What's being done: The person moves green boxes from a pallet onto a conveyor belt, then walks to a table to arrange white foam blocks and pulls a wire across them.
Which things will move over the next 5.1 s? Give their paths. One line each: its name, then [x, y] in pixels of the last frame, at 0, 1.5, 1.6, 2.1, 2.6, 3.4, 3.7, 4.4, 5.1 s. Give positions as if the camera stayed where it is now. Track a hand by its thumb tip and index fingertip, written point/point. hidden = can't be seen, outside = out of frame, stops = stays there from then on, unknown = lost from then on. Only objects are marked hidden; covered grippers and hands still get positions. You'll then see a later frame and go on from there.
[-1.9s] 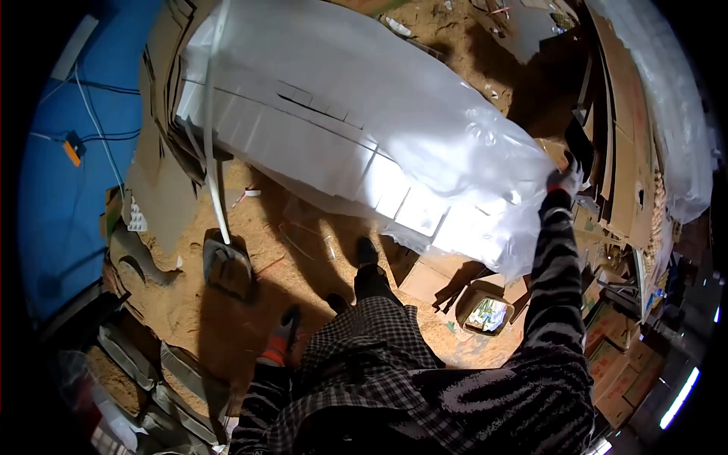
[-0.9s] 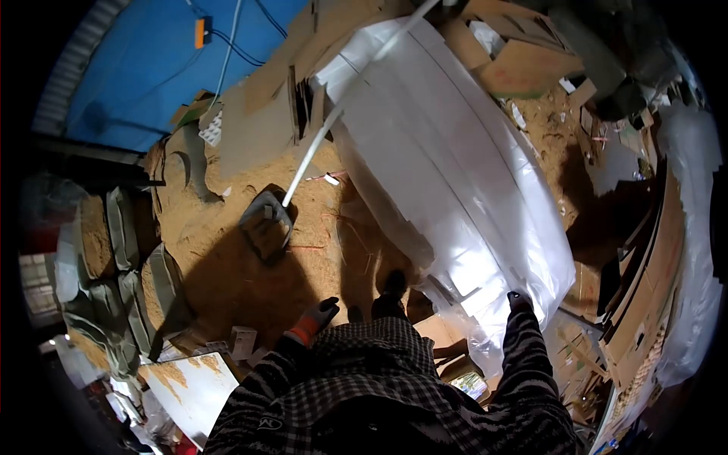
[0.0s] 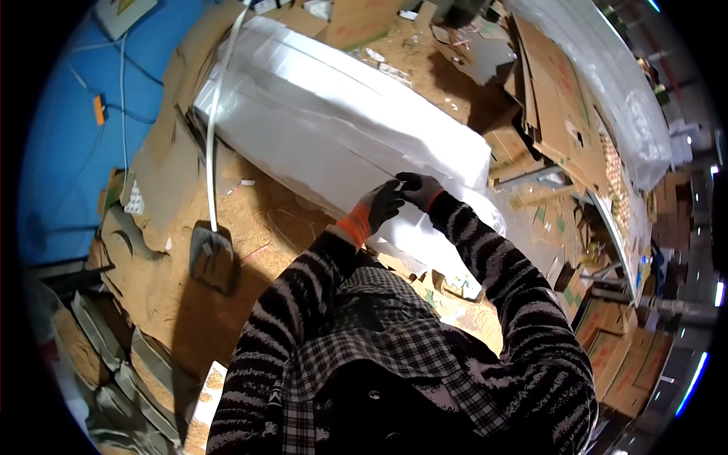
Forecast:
translucent plastic sheet: [364, 154] [405, 132] [389, 134] [358, 135] [398, 160] [407, 166] stops
bundle of white foam blocks: [336, 176] [375, 189] [354, 194] [304, 221] [370, 264] [349, 287] [407, 392] [482, 423] outside
thin grey binding strap: [358, 159] [388, 159] [366, 163] [325, 223] [312, 260] [326, 296] [360, 356] [432, 411] outside
left hand: [392, 185]/[401, 184] [343, 106]/[348, 124] [328, 118]/[338, 130] [281, 193]/[298, 188] [279, 234]/[295, 217] [343, 323]/[345, 308] [389, 390]/[390, 373] [468, 435]/[467, 418] outside
right hand: [401, 194]/[399, 177] [483, 244]/[492, 231] [474, 249]/[475, 239] [469, 221]/[465, 219] [492, 219]/[491, 213] [416, 318]/[407, 308] unknown

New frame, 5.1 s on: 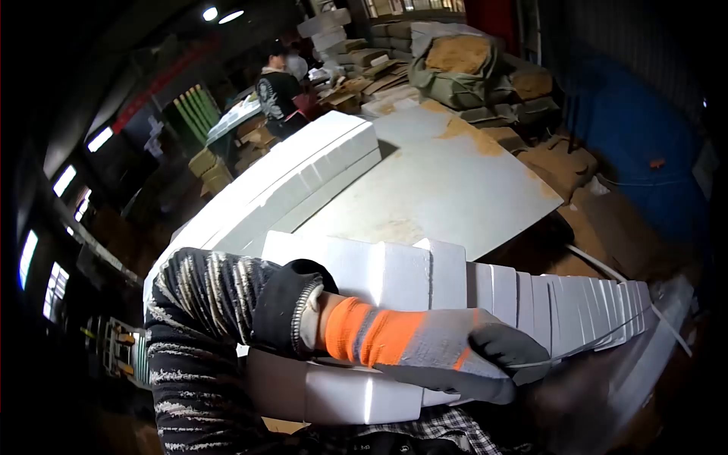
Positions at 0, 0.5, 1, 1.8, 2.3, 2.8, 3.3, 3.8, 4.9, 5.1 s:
bundle of white foam blocks: [466, 313] [169, 378] [192, 272] [213, 279] [221, 268] [186, 328] [227, 325] [198, 343] [254, 320] [375, 249]
thin grey binding strap: [540, 362] [169, 377] [182, 249] [209, 273] [206, 234] [211, 357] [230, 321] [210, 352] [283, 366] [329, 341]
left hand: [503, 397]/[540, 354] [138, 377]/[150, 366] [137, 319]/[129, 303] [188, 365]/[187, 362] [181, 353]/[186, 352] [157, 387]/[154, 385] [172, 397]/[166, 389] [166, 375]/[164, 366] [182, 353]/[186, 345] [171, 355]/[175, 347]

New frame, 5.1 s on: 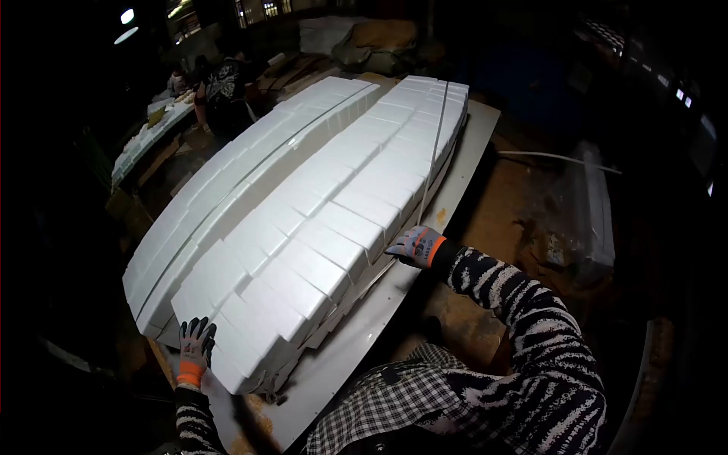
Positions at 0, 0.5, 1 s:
thin grey binding strap: [417, 225] [433, 143] [452, 120]
left hand: [211, 340]/[214, 325] [308, 246]/[298, 220] [406, 188]/[394, 168]
right hand: [405, 253]/[394, 245] [430, 133]/[428, 131] [451, 108]/[444, 105]

